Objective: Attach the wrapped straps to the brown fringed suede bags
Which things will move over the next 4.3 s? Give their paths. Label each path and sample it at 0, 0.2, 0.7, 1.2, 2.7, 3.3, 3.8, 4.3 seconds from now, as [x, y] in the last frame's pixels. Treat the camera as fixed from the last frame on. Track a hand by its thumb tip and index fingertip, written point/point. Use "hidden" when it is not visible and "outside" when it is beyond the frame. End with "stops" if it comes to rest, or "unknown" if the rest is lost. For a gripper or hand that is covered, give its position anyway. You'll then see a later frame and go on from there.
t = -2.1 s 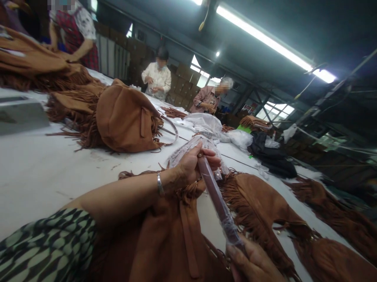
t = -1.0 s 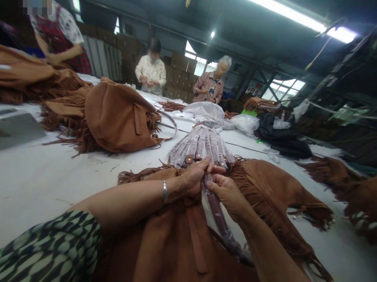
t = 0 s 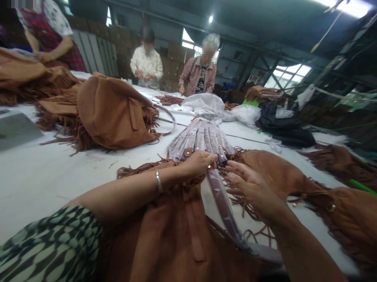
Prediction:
brown fringed suede bag: [172, 233] [172, 233] [170, 232] [163, 234] [169, 262] [164, 259] [168, 262] [165, 264]
plastic-wrapped brown strap: [227, 213] [230, 217] [232, 182] [235, 221] [237, 225] [237, 226] [237, 226] [268, 235]
left hand: [221, 154]/[214, 168] [223, 154]/[214, 162] [217, 157]/[214, 159] [214, 178]/[203, 171] [222, 187]/[226, 175] [184, 163]/[182, 165] [214, 193]/[210, 187] [211, 194]/[209, 191]
right hand: [224, 172]/[223, 165] [212, 170]/[210, 165] [221, 177]/[220, 183] [222, 179]/[218, 183] [222, 181]/[224, 186] [222, 180]/[227, 188] [226, 177]/[229, 184] [226, 184]/[225, 185]

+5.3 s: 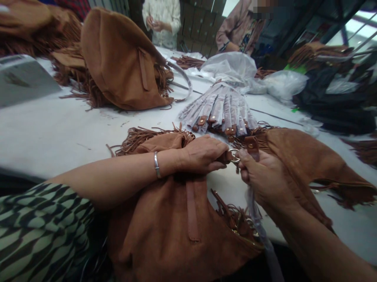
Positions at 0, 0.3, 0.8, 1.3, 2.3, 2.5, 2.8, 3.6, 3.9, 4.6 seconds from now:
brown fringed suede bag: [171, 211] [170, 212] [172, 211] [173, 210] [172, 211] [171, 211] [172, 210] [173, 201] stops
plastic-wrapped brown strap: [258, 223] [266, 220] [256, 219] [258, 224] [296, 227] [316, 224] [294, 219] [271, 198] [265, 199] [269, 179]
left hand: [224, 165]/[223, 159] [222, 167]/[224, 165] [221, 167]/[223, 161] [221, 167]/[221, 161] [235, 161]/[223, 153] [234, 164]/[222, 156] [228, 164]/[244, 153] [220, 157]/[235, 142] [219, 156]/[230, 137] [219, 157]/[225, 145]
right hand: [236, 149]/[241, 158] [248, 151]/[246, 159] [233, 154]/[240, 167] [230, 148]/[237, 158] [252, 161]/[252, 179] [245, 167]/[242, 178] [247, 151]/[247, 168] [239, 141]/[237, 154] [234, 142]/[232, 154] [227, 138]/[234, 151]

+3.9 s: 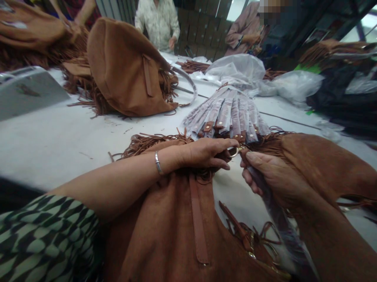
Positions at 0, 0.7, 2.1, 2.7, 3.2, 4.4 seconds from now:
plastic-wrapped brown strap: [285, 226] [289, 200] [278, 192] [264, 170] [264, 175] [266, 184]
left hand: [227, 168]/[239, 147] [227, 170]/[233, 156] [229, 166]/[226, 157] [229, 169]/[233, 157] [230, 173]/[233, 161] [230, 165]/[229, 156]
right hand: [244, 153]/[242, 167] [237, 148]/[244, 163] [234, 148]/[245, 163] [240, 153]/[252, 166] [240, 159]/[251, 172] [236, 156]/[242, 170]

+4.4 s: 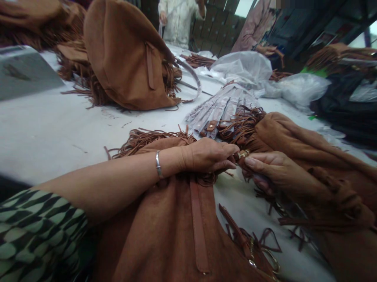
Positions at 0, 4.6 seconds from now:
brown fringed suede bag: [176, 223] [224, 241]
plastic-wrapped brown strap: [274, 192] [318, 176]
left hand: [234, 168]/[233, 159] [322, 227]/[293, 214]

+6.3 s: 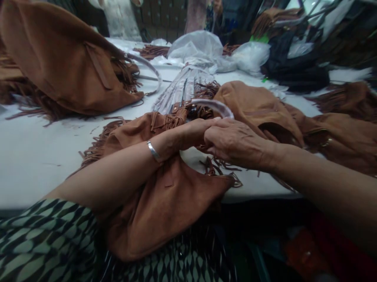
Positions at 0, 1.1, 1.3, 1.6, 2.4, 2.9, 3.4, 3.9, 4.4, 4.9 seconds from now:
brown fringed suede bag: hidden [163, 181] [159, 175] [158, 174] [140, 150] [128, 148] [126, 142] [123, 138] [121, 137] [116, 138]
plastic-wrapped brown strap: [219, 107] [218, 118] [213, 117] [210, 118] [205, 120] [213, 133] [197, 125] [193, 129] [190, 123] [190, 124]
right hand: [209, 144]/[211, 144] [226, 139]/[226, 148] [221, 136]/[221, 142] [218, 134]/[217, 140] [214, 124]/[221, 130] [210, 137]/[219, 141] [191, 149]/[198, 152] [185, 152]/[194, 154] [184, 144]/[185, 145] [186, 139]/[189, 146]

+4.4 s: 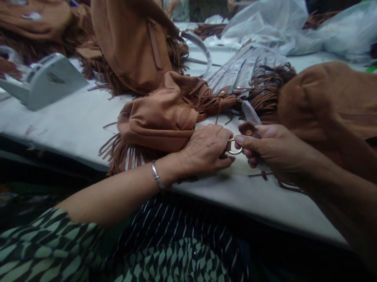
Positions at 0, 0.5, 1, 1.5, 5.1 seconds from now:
brown fringed suede bag: [164, 119] [160, 119] [161, 120] [161, 117] [119, 17]
plastic-wrapped brown strap: [251, 114] [249, 115] [252, 117] [260, 125] hidden
right hand: [233, 140]/[235, 141] [237, 135]/[238, 143] [242, 139]/[243, 141] [234, 167]/[245, 170] unknown

